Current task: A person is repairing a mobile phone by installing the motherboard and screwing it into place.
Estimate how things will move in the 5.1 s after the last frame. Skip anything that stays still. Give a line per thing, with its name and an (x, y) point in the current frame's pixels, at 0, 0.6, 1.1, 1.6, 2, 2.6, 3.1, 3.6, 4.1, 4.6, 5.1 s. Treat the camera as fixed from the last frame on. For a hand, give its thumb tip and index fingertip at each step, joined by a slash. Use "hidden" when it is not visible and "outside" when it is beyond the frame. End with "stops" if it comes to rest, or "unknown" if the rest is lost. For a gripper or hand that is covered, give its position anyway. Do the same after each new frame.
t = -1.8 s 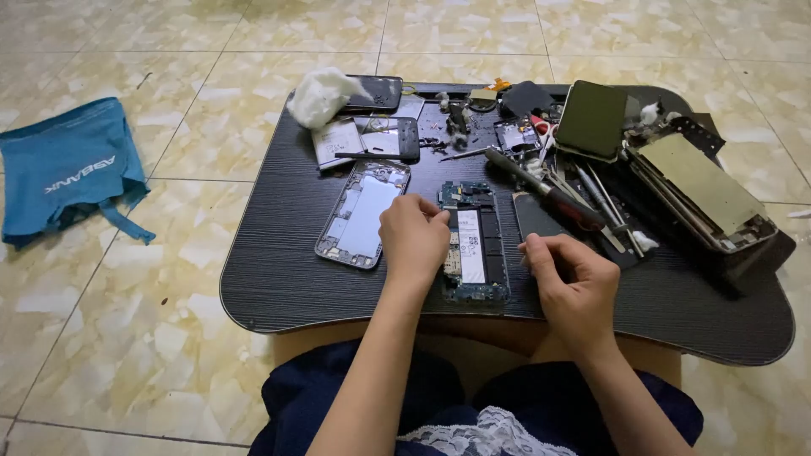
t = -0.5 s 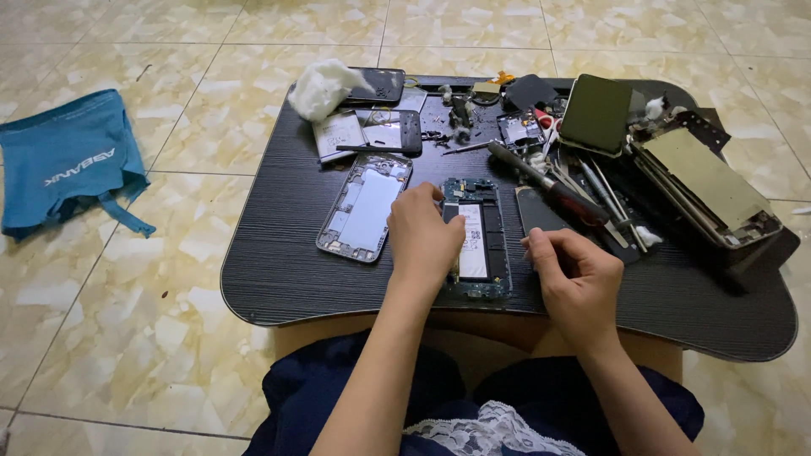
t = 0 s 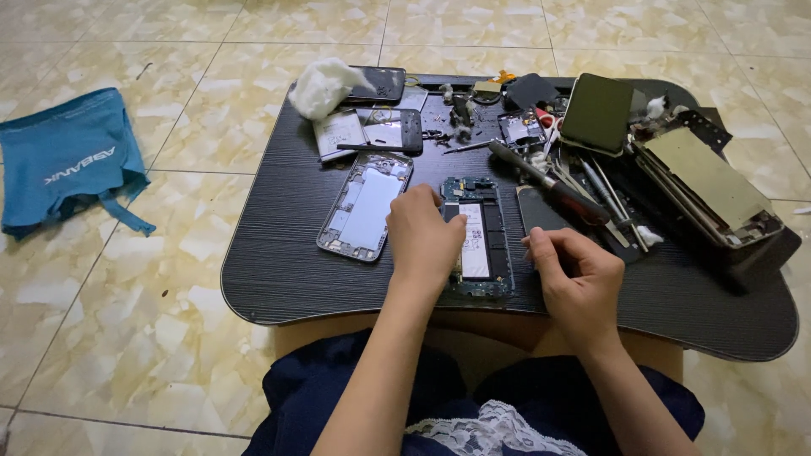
blue phone motherboard: (456, 256) (457, 255) (458, 255) (458, 256) (465, 247) (525, 209) (569, 192) (522, 245) (517, 273) (569, 251) (554, 255)
left hand: (457, 215)/(435, 203) (457, 215)/(437, 208) (454, 215)/(436, 209) (452, 214)/(438, 211) (464, 214)/(448, 210) (518, 200)/(511, 192) (503, 175)/(500, 179) (462, 166)/(469, 173) (461, 199)/(463, 206) (420, 202)/(422, 185) (418, 205)/(423, 193)
right hand: (539, 227)/(523, 245) (537, 229)/(524, 245) (539, 230)/(524, 246) (537, 228)/(524, 245) (525, 235)/(515, 246) (501, 243)/(514, 221) (561, 215)/(545, 202) (528, 260)/(509, 253) (517, 257)/(514, 250) (574, 231)/(572, 237) (554, 232)/(551, 234)

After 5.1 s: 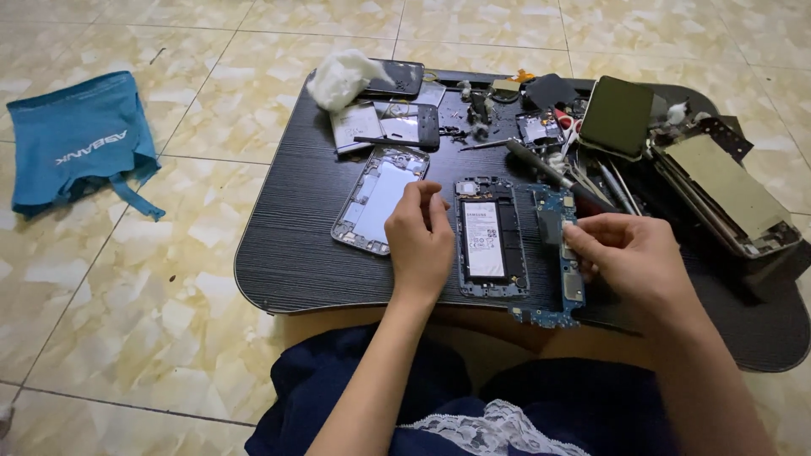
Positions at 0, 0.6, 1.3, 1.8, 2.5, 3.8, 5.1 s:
blue phone motherboard: (568, 257) (525, 234) (517, 233) (516, 232) (514, 234) (512, 236) (509, 240)
right hand: (569, 234)/(566, 237) (523, 209)/(538, 201) (516, 207)/(526, 198) (516, 209)/(524, 200) (510, 210)/(524, 197) (506, 213)/(526, 203) (496, 202)/(482, 184)

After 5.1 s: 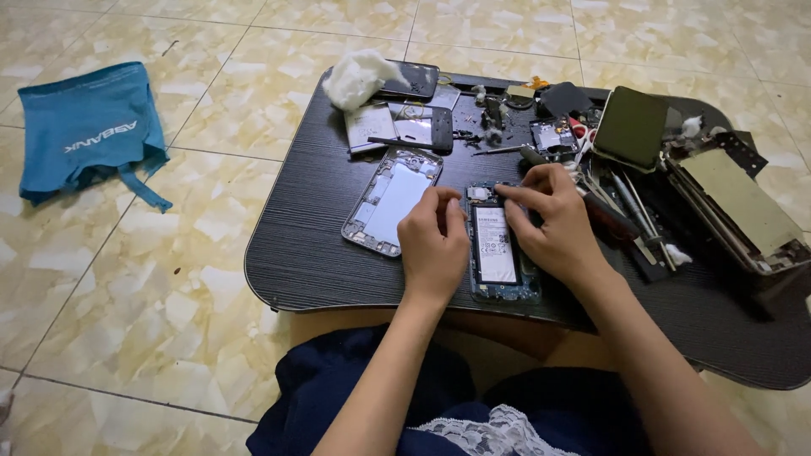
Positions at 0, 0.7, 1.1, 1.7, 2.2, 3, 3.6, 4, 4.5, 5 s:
blue phone motherboard: (521, 244) (519, 239) (521, 247) (522, 244) (522, 242) (531, 242) (531, 242) (542, 244) stops
left hand: (449, 200)/(462, 200) (450, 200)/(461, 200) (450, 200)/(461, 200) (449, 200)/(462, 201) (450, 200)/(461, 201) (518, 192)/(486, 182) (527, 181)/(501, 171) (529, 181)/(501, 169) (528, 178)/(502, 171) (530, 185)/(500, 172)
right hand: (509, 207)/(496, 188) (502, 237)/(508, 186) (503, 212)/(498, 187) (505, 204)/(499, 178) (499, 202)/(495, 182) (531, 188)/(536, 155) (539, 184)/(544, 158) (547, 179)/(551, 158) (548, 179)/(554, 158) (541, 185)/(548, 165)

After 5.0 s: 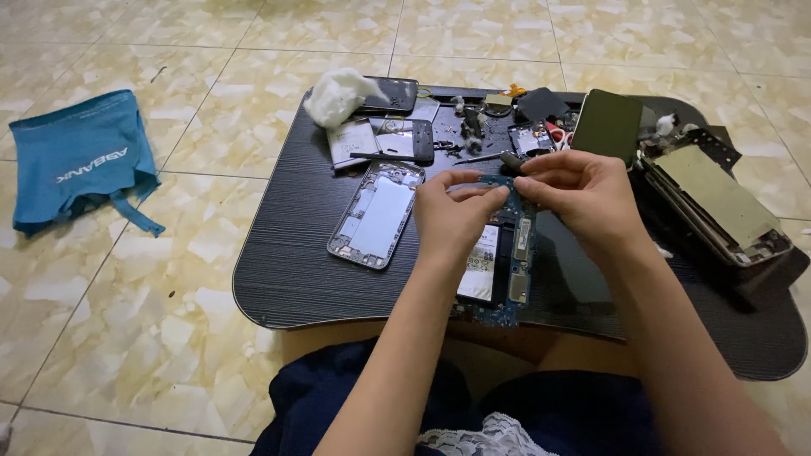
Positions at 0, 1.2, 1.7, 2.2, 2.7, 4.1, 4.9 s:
blue phone motherboard: (521, 248) (517, 251) (518, 243) (510, 247) (506, 248) (505, 256) (505, 257)
left hand: (506, 190)/(478, 178) (508, 360)/(482, 210) (511, 338)/(476, 206) (502, 333)/(479, 211) (498, 327)/(484, 224) (496, 325)/(484, 227) (518, 304)/(476, 210)
right hand: (518, 188)/(524, 168) (517, 192)/(526, 179) (512, 183)/(516, 171) (504, 188)/(508, 176) (501, 191)/(505, 179) (494, 205)/(490, 182) (491, 213)/(491, 205)

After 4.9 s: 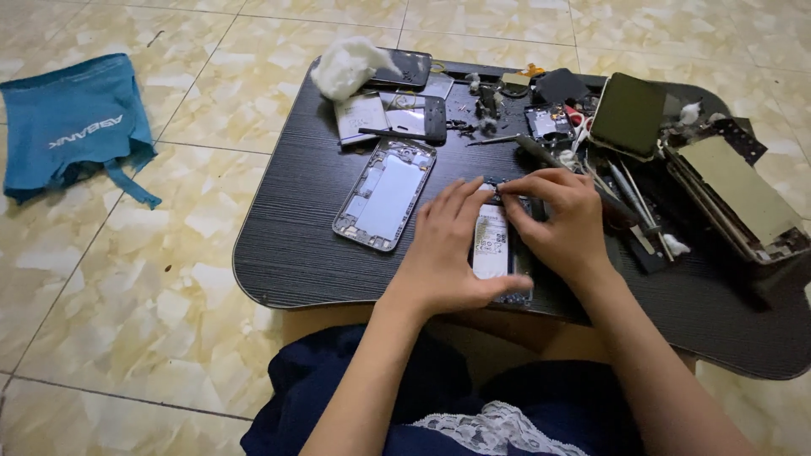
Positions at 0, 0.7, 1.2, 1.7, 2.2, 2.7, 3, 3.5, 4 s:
left hand: (533, 291)/(493, 194) (523, 315)/(496, 184) (525, 315)/(497, 185) (527, 317)/(498, 184) (526, 317)/(494, 184) (529, 289)/(460, 150) (541, 287)/(477, 162) (528, 315)/(488, 171) unknown
right hand: (505, 199)/(506, 190) (547, 176)/(538, 167) (550, 176)/(539, 166) (530, 183)/(528, 170) (516, 193)/(505, 177) (515, 191)/(506, 171) (516, 191)/(506, 173) (526, 183)/(514, 167) (538, 227)/(527, 195)

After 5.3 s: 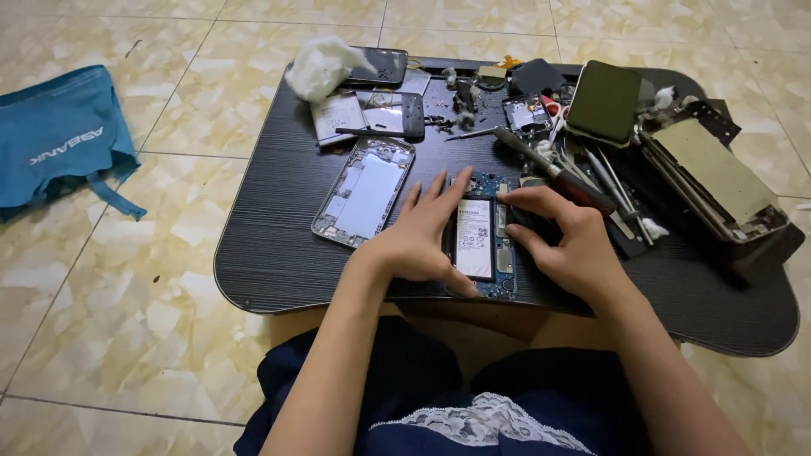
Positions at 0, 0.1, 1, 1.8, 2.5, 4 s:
right hand: (507, 228)/(503, 195) (506, 229)/(503, 197) (509, 227)/(505, 195) (482, 268)/(495, 199) stops

